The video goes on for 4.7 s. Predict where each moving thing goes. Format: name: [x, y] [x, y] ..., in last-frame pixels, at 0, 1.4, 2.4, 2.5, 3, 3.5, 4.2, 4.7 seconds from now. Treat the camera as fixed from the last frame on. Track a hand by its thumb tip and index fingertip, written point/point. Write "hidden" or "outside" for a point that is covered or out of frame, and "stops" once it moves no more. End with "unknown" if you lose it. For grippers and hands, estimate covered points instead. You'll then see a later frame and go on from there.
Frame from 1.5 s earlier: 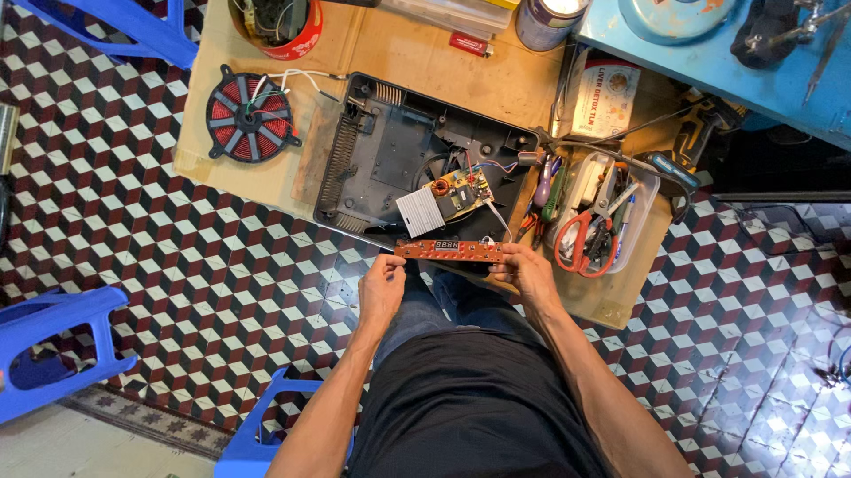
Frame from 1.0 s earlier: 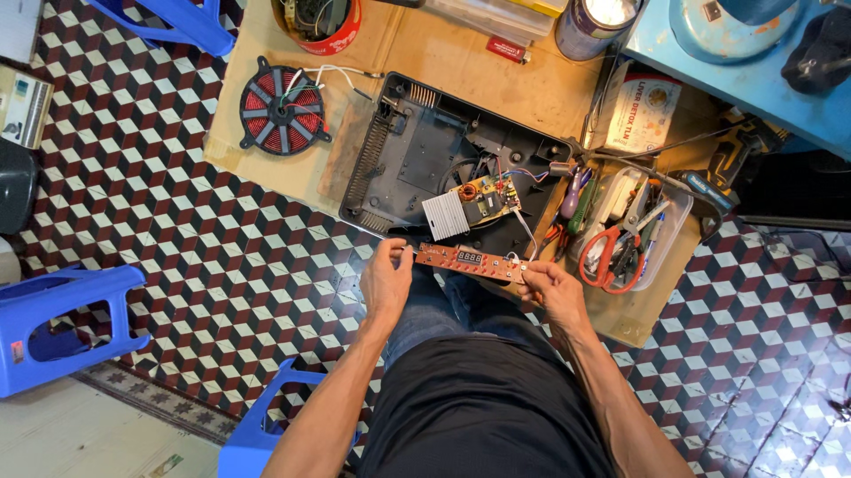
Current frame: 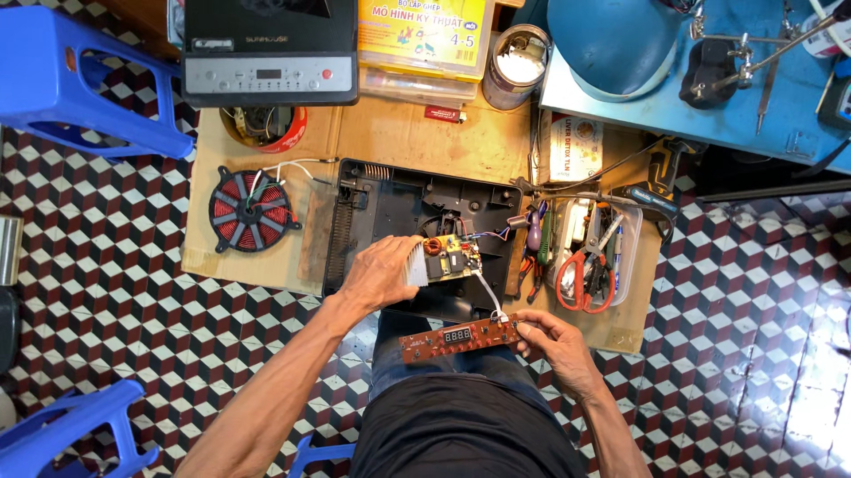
red display circuit board: [460, 339] [464, 335] [457, 332] [453, 330] [428, 308] [340, 266] [325, 246] [339, 247]
yellow circuit board with heatsink: [440, 260] [448, 286] [426, 241] [422, 228] [425, 193] [419, 186] [413, 184] [410, 175]
left hand: [413, 287]/[418, 236] [445, 324]/[422, 284] [410, 275]/[407, 225] [403, 261]/[407, 208] [392, 206]/[414, 161] [380, 194]/[408, 150] [373, 190]/[403, 146] [354, 163]/[353, 119]
right hand: [526, 327]/[516, 317] [513, 324]/[502, 314] [516, 313]/[505, 305] [512, 314]/[501, 305] [490, 310]/[483, 299] [398, 276]/[393, 270] [377, 262]/[374, 258] [386, 258]/[384, 253]

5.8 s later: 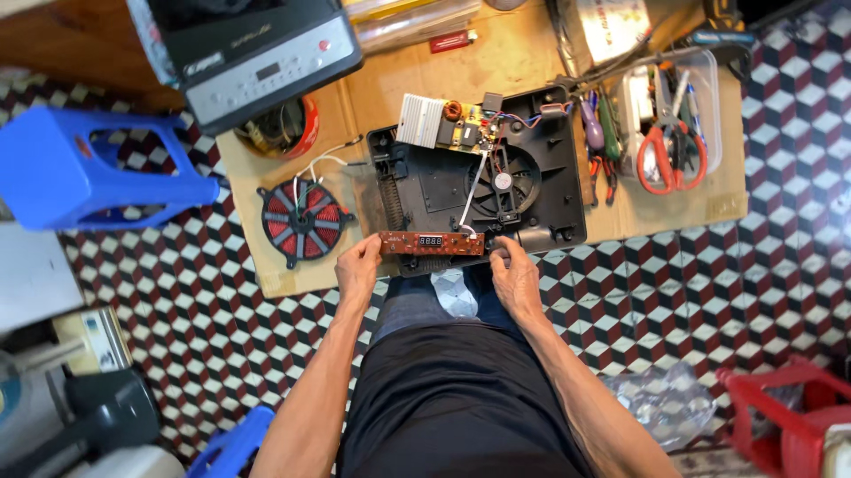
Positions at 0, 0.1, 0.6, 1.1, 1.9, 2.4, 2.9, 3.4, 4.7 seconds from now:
red display circuit board: [431, 243] [430, 244] [433, 247] [438, 245] [435, 244] [434, 244] [435, 241] [460, 261] [460, 261]
left hand: [376, 241]/[375, 236] [375, 238]/[377, 236] [371, 234]/[378, 233] [376, 267]/[374, 228] [379, 259]/[376, 234] [378, 259]/[375, 233] [380, 256]/[376, 230] [374, 262]/[370, 228] [693, 216]/[677, 221]
right hand: [494, 254]/[496, 239] [495, 253]/[498, 238] [490, 248]/[492, 248] [486, 245]/[487, 249] [484, 244]/[488, 248] [483, 242]/[485, 248] [484, 240]/[487, 245] [527, 271]/[529, 271] [844, 151]/[814, 150]

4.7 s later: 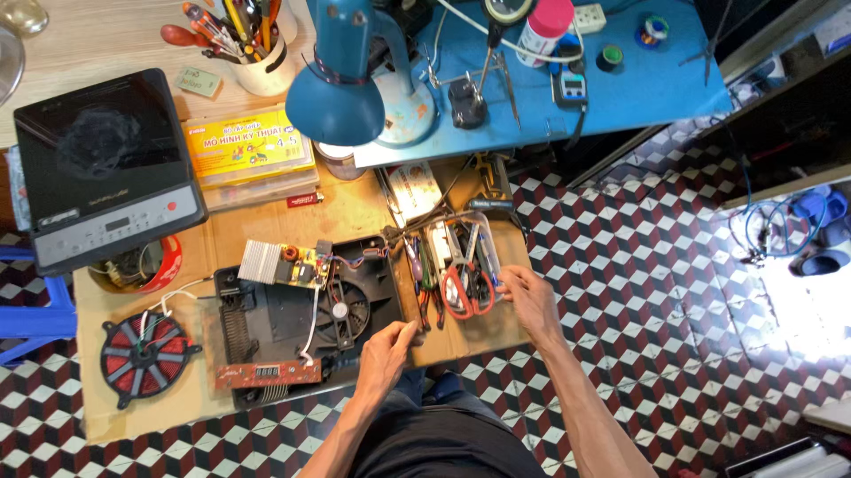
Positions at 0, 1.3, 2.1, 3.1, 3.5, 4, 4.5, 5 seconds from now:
black power cord with plug: [459, 215] [473, 253] [467, 236] [438, 242] [482, 218] [488, 208] [496, 181] [523, 160]
magnifier stand with clips: [476, 82] [476, 82] [476, 82] [476, 82] [476, 82] [468, 54] [510, 16] outside
left hand: [413, 324]/[414, 328] [364, 263]/[367, 267] [411, 241]/[397, 240] [444, 251]/[429, 246] [417, 210]/[401, 206] [449, 152]/[456, 159] [455, 119]/[454, 124] [495, 64]/[495, 96]
right hand: [505, 271]/[499, 270] [528, 234]/[516, 229] [504, 219]/[492, 213] [402, 215]/[396, 210] [426, 176]/[421, 163] [466, 93]/[478, 70] [496, 36]/[506, 48] [508, 101]/[513, 76]

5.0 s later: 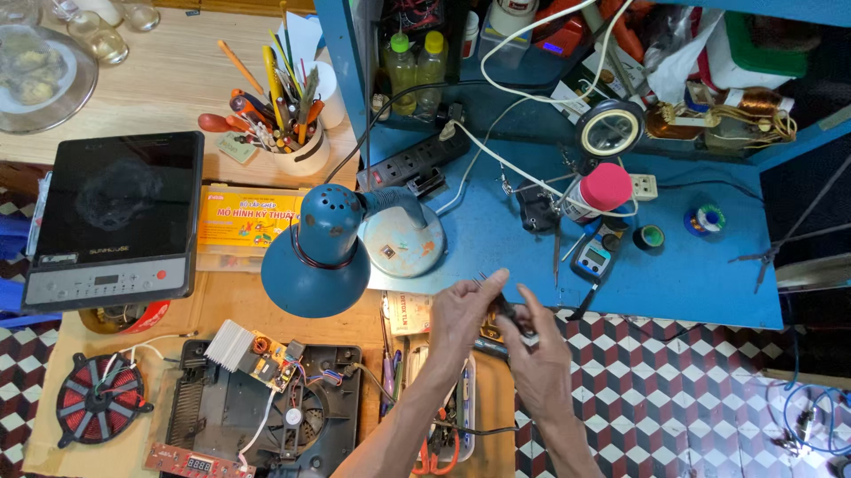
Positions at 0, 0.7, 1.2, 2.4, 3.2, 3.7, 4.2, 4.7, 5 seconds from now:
black power cord with plug: [485, 428] [514, 304] [523, 298] [510, 291] [517, 282] [490, 310] stops
left hand: [500, 277]/[494, 301] [386, 276]/[368, 261] [361, 230]/[345, 217] [366, 244]/[347, 226] [366, 240]/[347, 220] [351, 377]/[343, 350] [313, 455]/[325, 433] outside outside
right hand: [501, 325]/[519, 292] [423, 130]/[425, 113] [423, 144]/[425, 142] [415, 142]/[421, 136] [406, 177]/[418, 171] unknown

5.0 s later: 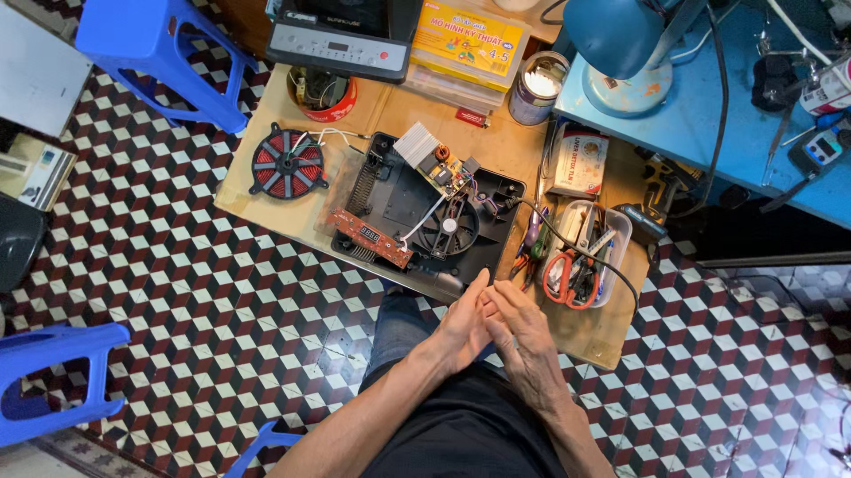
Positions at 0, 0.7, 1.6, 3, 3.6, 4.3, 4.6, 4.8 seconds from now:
left hand: [482, 273]/[514, 285] [374, 170]/[380, 204] [510, 217]/[512, 207] [789, 265]/[783, 259] outside outside outside outside
right hand: [500, 320]/[501, 294] [483, 298]/[487, 301] [580, 280]/[617, 263] outside outside outside outside outside

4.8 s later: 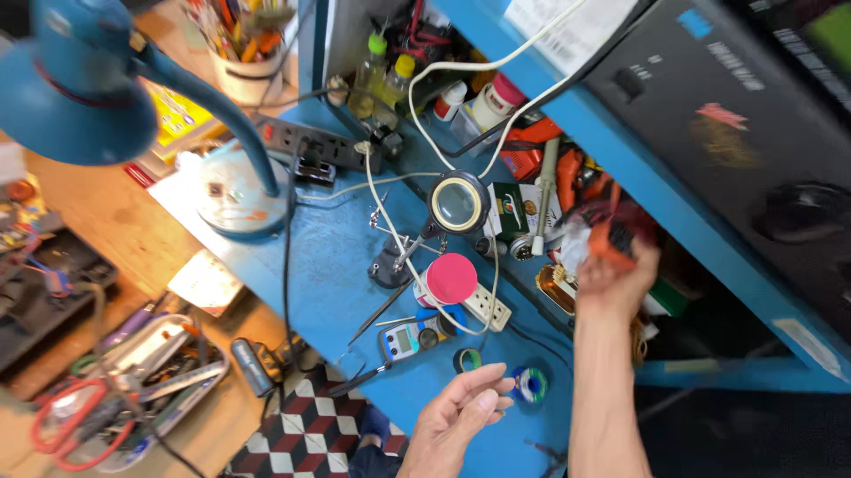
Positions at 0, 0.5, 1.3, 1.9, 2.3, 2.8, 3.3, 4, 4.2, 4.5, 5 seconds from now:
orange multimeter with leads: [614, 239] [567, 339] outside outside outside outside outside outside outside outside outside
left hand: [486, 398]/[497, 373] [465, 393]/[450, 314] outside outside outside outside outside outside outside outside outside
right hand: [644, 240]/[628, 231] [599, 433]/[583, 387] outside outside outside outside outside outside outside outside outside

